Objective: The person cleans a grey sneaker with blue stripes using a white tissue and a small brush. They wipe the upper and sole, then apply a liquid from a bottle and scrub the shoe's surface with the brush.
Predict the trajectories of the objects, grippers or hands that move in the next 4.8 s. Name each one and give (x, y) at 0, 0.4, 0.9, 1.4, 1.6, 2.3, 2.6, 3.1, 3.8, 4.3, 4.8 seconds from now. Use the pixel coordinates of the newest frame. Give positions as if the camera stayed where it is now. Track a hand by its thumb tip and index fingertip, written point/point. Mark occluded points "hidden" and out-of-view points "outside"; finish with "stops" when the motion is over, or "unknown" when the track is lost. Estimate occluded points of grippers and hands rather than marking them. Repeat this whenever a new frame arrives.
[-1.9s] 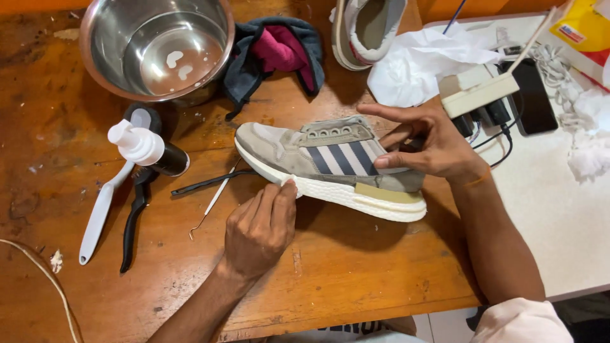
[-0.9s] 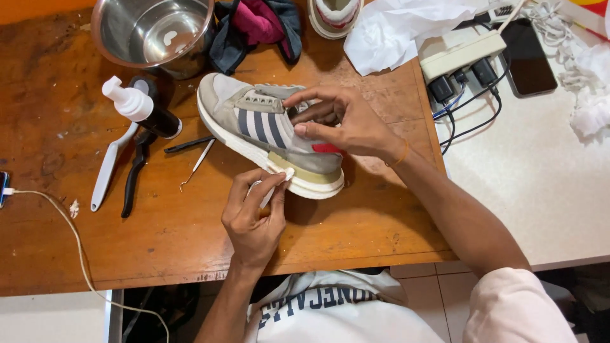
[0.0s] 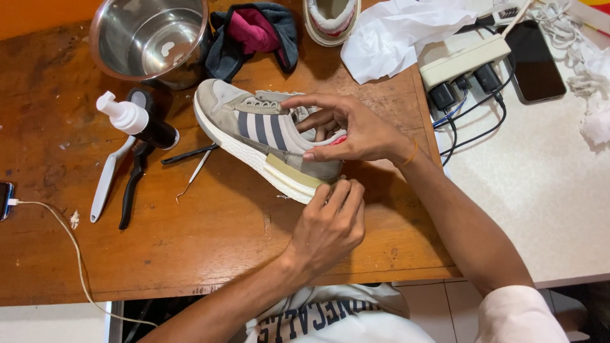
grey sneaker with blue stripes: (270, 138) (268, 133) (265, 126) (265, 121) stops
small crumpled white tissue: (317, 191) (334, 193) (278, 177) (283, 170) (259, 151) (261, 155) (263, 157) (265, 160) (274, 152) (281, 146) (285, 147)
left hand: (352, 197)/(353, 193) (326, 221)/(326, 220) (280, 191)/(273, 176) (273, 180)/(286, 174) (260, 166)/(258, 159) (280, 171)/(278, 160) (293, 181)/(294, 172) (263, 156)/(269, 154) (277, 145)/(287, 131) (273, 157)/(287, 147) (300, 166)/(291, 149)
right hand: (306, 160)/(283, 108) (308, 153)/(286, 104) (308, 148)/(287, 99) (308, 145)/(288, 97) (309, 142)/(290, 97) stops

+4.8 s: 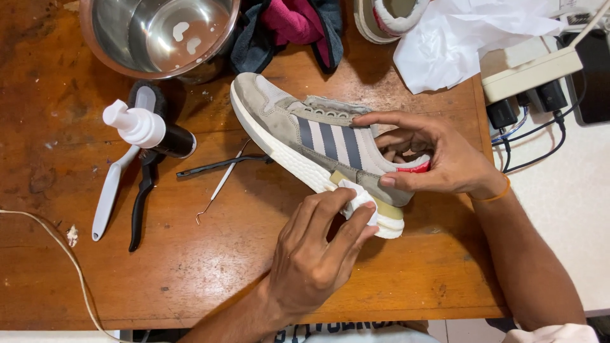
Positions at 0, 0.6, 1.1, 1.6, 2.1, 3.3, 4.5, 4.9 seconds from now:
small crumpled white tissue: (357, 199) (353, 210) (378, 231) (338, 196) (342, 193) hidden (236, 103) (225, 90)
left hand: (375, 224)/(368, 205) (376, 236)/(352, 210) (377, 239)/(376, 233) (344, 214)/(339, 204) (343, 204)/(338, 193) (383, 210)/(380, 199) (245, 111)/(241, 111) (298, 155)/(293, 147)
right hand: (379, 183)/(356, 124) (374, 180)/(353, 126) (372, 175)/(352, 128) stops

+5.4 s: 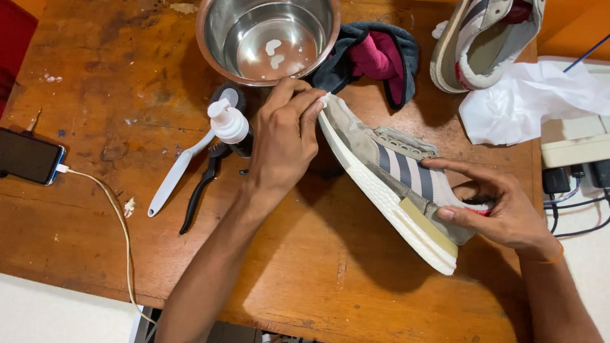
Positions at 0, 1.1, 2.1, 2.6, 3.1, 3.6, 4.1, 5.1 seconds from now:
grey sneaker with blue stripes: (396, 179) (405, 172) (397, 186) (373, 179) (379, 140) (382, 127) (376, 124) (374, 122)
small crumpled white tissue: (324, 99) hidden (243, 183) stops
black foam bottle with white pump: (234, 130) (234, 130) (234, 130) (234, 130) (234, 130) (234, 130) (242, 139) (331, 219)
left hand: (315, 101)/(324, 91) (300, 188)/(306, 175) (332, 270)/(372, 234) (349, 226)/(372, 211) (352, 182)/(360, 198) (223, 155)/(179, 137) (261, 140)/(216, 103) (335, 223)/(351, 192)
right hand: (437, 212)/(427, 170) (451, 197)/(443, 163) (372, 238)/(377, 212) (454, 245)/(487, 203) (429, 173)/(380, 152) (396, 186)/(385, 150) (386, 185)/(372, 157) (382, 182)/(367, 167)

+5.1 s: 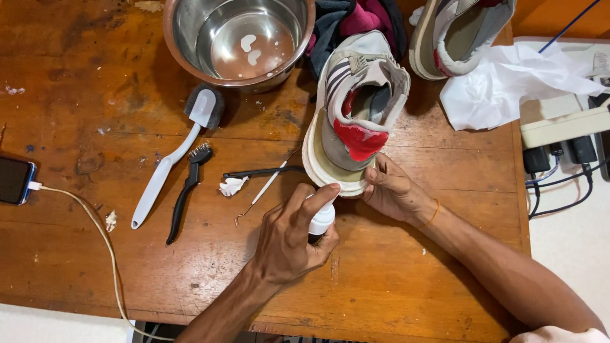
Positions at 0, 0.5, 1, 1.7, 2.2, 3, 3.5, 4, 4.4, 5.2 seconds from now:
grey sneaker with blue stripes: (356, 112) (359, 115) (359, 115) (364, 113) (370, 113) (362, 118) (361, 121) (358, 122) (355, 122) (357, 129)
black foam bottle with white pump: (320, 217) (307, 212) (308, 208) (239, 114) (240, 120) stops
small thin black brush: (268, 171) (268, 171) (268, 171) (268, 171) (282, 169) (210, 33) (236, 53) (197, 48) (189, 80) (143, 70)
left hand: (324, 222)/(337, 189) (321, 216)/(317, 180) (321, 214)/(319, 183) (261, 112)/(224, 81) (276, 169)/(285, 154) (189, 47)/(187, 43) (223, 56)/(211, 47) (163, 57)/(174, 40) (165, 81)/(172, 54) (133, 81)/(144, 45)
right hand: (369, 174)/(353, 159) (374, 170)/(351, 149) (373, 174)/(352, 153) (386, 174)/(360, 146) (397, 171)/(365, 143) (385, 142)/(354, 133) (386, 143)/(353, 138) (401, 135)/(347, 137) (381, 160)/(353, 145) (380, 182)/(352, 157)

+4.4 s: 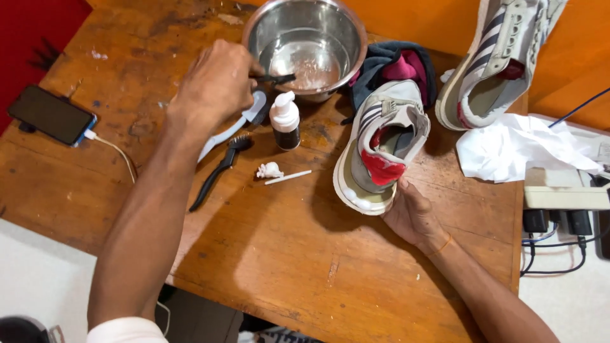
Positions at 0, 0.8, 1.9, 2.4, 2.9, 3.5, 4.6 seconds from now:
grey sneaker with blue stripes: (383, 146) (383, 151) (398, 148) (391, 139) stops
small thin black brush: (261, 79) (246, 61) (314, 186) (318, 184) (318, 182) (309, 169) (319, 179)
left hand: (244, 75)/(256, 57) (242, 64)/(251, 43) (332, 190)/(326, 189) (339, 189)/(333, 185) (338, 187)/(330, 183) (332, 176)/(325, 174) (336, 184)/(331, 181)
right hand: (399, 181)/(376, 166) (394, 199)/(373, 175) (416, 203)/(396, 173) (411, 196)/(398, 171) (416, 197)/(401, 169) (415, 196)/(395, 161) (408, 196)/(389, 163)

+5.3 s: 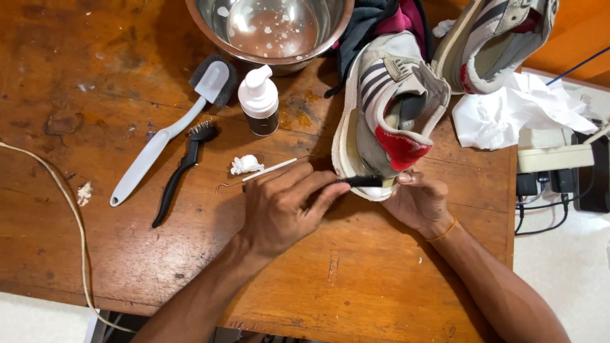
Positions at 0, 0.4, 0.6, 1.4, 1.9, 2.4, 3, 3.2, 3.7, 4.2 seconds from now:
grey sneaker with blue stripes: (389, 114) (387, 113) (390, 114) (396, 113) (397, 113) (390, 111) (383, 108) (382, 108) (376, 107) (374, 107)
small thin black brush: (322, 183) (300, 165) (302, 167) (306, 178) (303, 180) (297, 174) (315, 186) (291, 175) (308, 190) (306, 189)
left hand: (342, 189)/(334, 186) (328, 174)/(319, 171) (322, 167)/(314, 166) (330, 178)/(321, 181) (327, 178)/(321, 182) (318, 175)/(312, 175) (343, 195)/(330, 192) (313, 181)/(302, 175) (343, 193)/(329, 190) (340, 192)/(325, 186)
right hand: (400, 175)/(373, 144) (400, 183)/(382, 158) (401, 175)/(376, 144) (411, 174)/(382, 143) (408, 175)/(380, 143) (399, 173)/(377, 145) (384, 167)/(364, 145) (385, 167)/(364, 148) (391, 159)/(367, 149) (384, 165)/(362, 157)

